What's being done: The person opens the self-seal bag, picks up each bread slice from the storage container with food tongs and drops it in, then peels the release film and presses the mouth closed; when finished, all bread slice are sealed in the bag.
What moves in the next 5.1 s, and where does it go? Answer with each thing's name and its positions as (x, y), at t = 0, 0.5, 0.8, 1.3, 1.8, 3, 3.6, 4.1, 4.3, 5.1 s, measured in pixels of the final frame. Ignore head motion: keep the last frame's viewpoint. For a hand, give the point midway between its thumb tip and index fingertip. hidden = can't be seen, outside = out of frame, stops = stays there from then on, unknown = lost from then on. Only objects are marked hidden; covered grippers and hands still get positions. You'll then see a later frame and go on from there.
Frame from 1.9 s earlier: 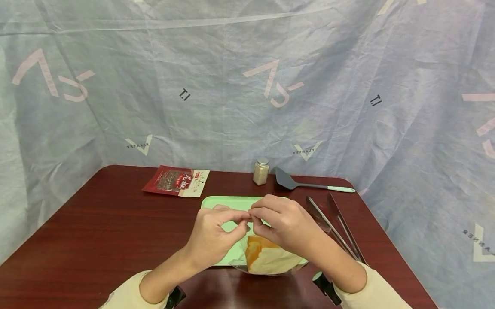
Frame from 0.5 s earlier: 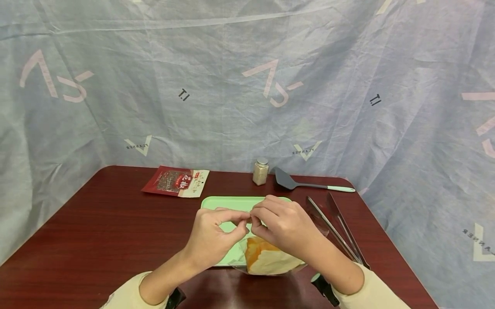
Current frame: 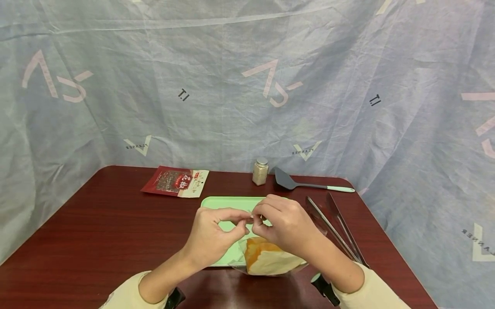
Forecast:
clear self-seal bag with bread slices: (271, 251) (271, 250) (271, 251) (269, 250) (270, 249) (271, 239) (270, 236) stops
thin clear release film strip: hidden hidden hidden hidden hidden (295, 197) (352, 190) (373, 193) (355, 216) (352, 271)
left hand: (251, 220) (252, 218) (255, 218) (250, 214) (253, 213) (240, 204) (238, 202) stops
right hand: (262, 216) (262, 215) (260, 214) (256, 209) (254, 212) (318, 179) (389, 175) (405, 181) (378, 189) (333, 199)

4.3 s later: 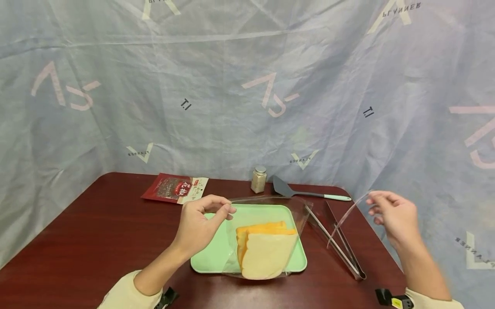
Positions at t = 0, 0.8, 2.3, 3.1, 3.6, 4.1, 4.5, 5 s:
clear self-seal bag with bread slices: (265, 239) (266, 237) (268, 239) (267, 235) (269, 235) (268, 238) (271, 238) (271, 249)
thin clear release film strip: (346, 215) (343, 262) stops
left hand: (235, 207) (235, 203) (236, 240) (233, 237) (240, 215) (244, 211) (241, 212) (231, 223)
right hand: (371, 194) (329, 204) (302, 214) (305, 212) (300, 214) (305, 219) (317, 214) (326, 216)

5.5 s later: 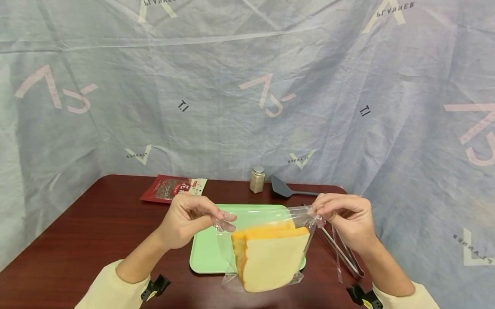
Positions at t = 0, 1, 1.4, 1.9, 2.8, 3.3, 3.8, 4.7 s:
clear self-seal bag with bread slices: (268, 249) (264, 229) (264, 234) (229, 248) (243, 243) (236, 242) (235, 244) (174, 247)
left hand: (224, 221) (227, 212) (230, 208) (236, 214) (235, 212) (219, 210) (203, 213) (135, 222)
right hand: (325, 216) (309, 201) (306, 196) (259, 209) (250, 227) (270, 222) (281, 219) (223, 217)

